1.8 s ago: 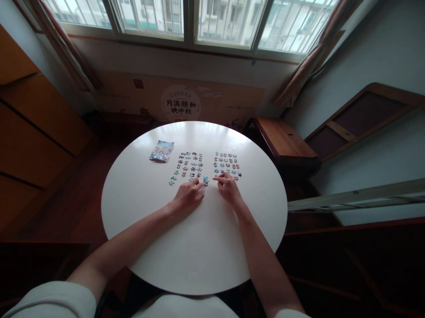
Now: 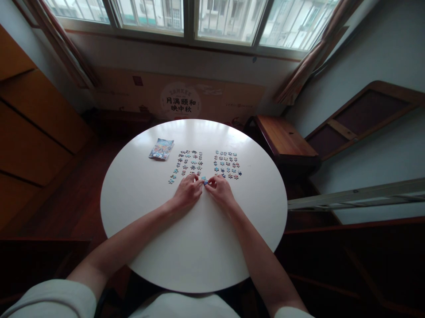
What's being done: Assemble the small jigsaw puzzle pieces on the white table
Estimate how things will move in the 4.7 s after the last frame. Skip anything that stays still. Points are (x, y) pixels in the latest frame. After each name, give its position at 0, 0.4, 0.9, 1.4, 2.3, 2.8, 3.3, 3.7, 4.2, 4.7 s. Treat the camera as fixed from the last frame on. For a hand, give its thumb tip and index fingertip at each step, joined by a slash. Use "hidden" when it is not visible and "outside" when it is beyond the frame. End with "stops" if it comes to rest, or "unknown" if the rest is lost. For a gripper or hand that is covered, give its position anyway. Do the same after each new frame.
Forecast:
left hand: (201, 187)/(205, 183) (200, 187)/(204, 183) (201, 188)/(205, 184) (203, 186)/(205, 177) (203, 182)/(204, 179) (199, 180)/(200, 175) (200, 180)/(202, 178) (202, 182)/(202, 179) (201, 187)/(207, 181) (201, 187)/(207, 182)

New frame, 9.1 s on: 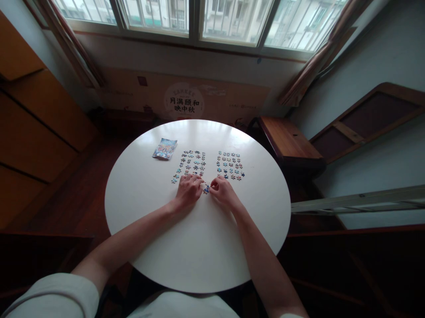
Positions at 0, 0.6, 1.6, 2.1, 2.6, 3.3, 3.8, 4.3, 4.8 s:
left hand: (202, 185)/(205, 183) (201, 186)/(206, 184) (198, 182)/(202, 183) (203, 186)/(211, 181) (208, 191)/(212, 186) (200, 185)/(209, 176) (203, 189)/(210, 180) (204, 189)/(209, 188) (202, 186)/(208, 186)
right hand: (211, 188)/(211, 188) (212, 185)/(211, 184) (210, 177)/(204, 181) (215, 188)/(214, 187) (216, 188)/(215, 189) (215, 186)/(213, 188) (211, 185)/(210, 187) (210, 184)/(210, 186) (211, 185)/(207, 183)

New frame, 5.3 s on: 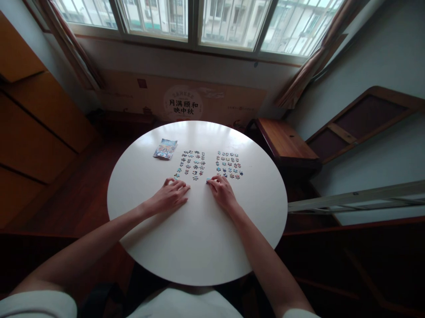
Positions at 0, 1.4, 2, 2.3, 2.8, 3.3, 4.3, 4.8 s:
small bluish puzzle piece: (188, 181) (188, 181) (190, 182) (191, 181) (201, 184) (201, 186) (203, 185) (205, 186)
left hand: (187, 198)/(192, 189) (193, 191)/(194, 187) (193, 181)/(191, 183) (193, 181)/(195, 177) (199, 189)/(203, 185) (200, 187)/(200, 186) (202, 187)/(204, 188) (203, 189)/(207, 187)

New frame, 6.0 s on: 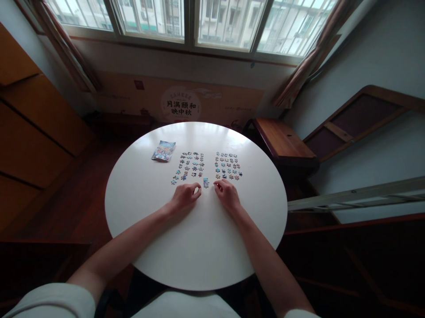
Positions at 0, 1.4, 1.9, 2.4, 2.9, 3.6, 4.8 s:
small multicolored puzzle piece: (202, 159) (202, 159) (202, 159) (202, 159) (202, 159) (207, 158) (204, 186)
right hand: (215, 185)/(212, 185) (215, 186)/(212, 187) (215, 186)/(212, 187) (207, 161)/(208, 162) (202, 158)/(206, 158) (209, 160)/(207, 159) (207, 186)/(205, 185)

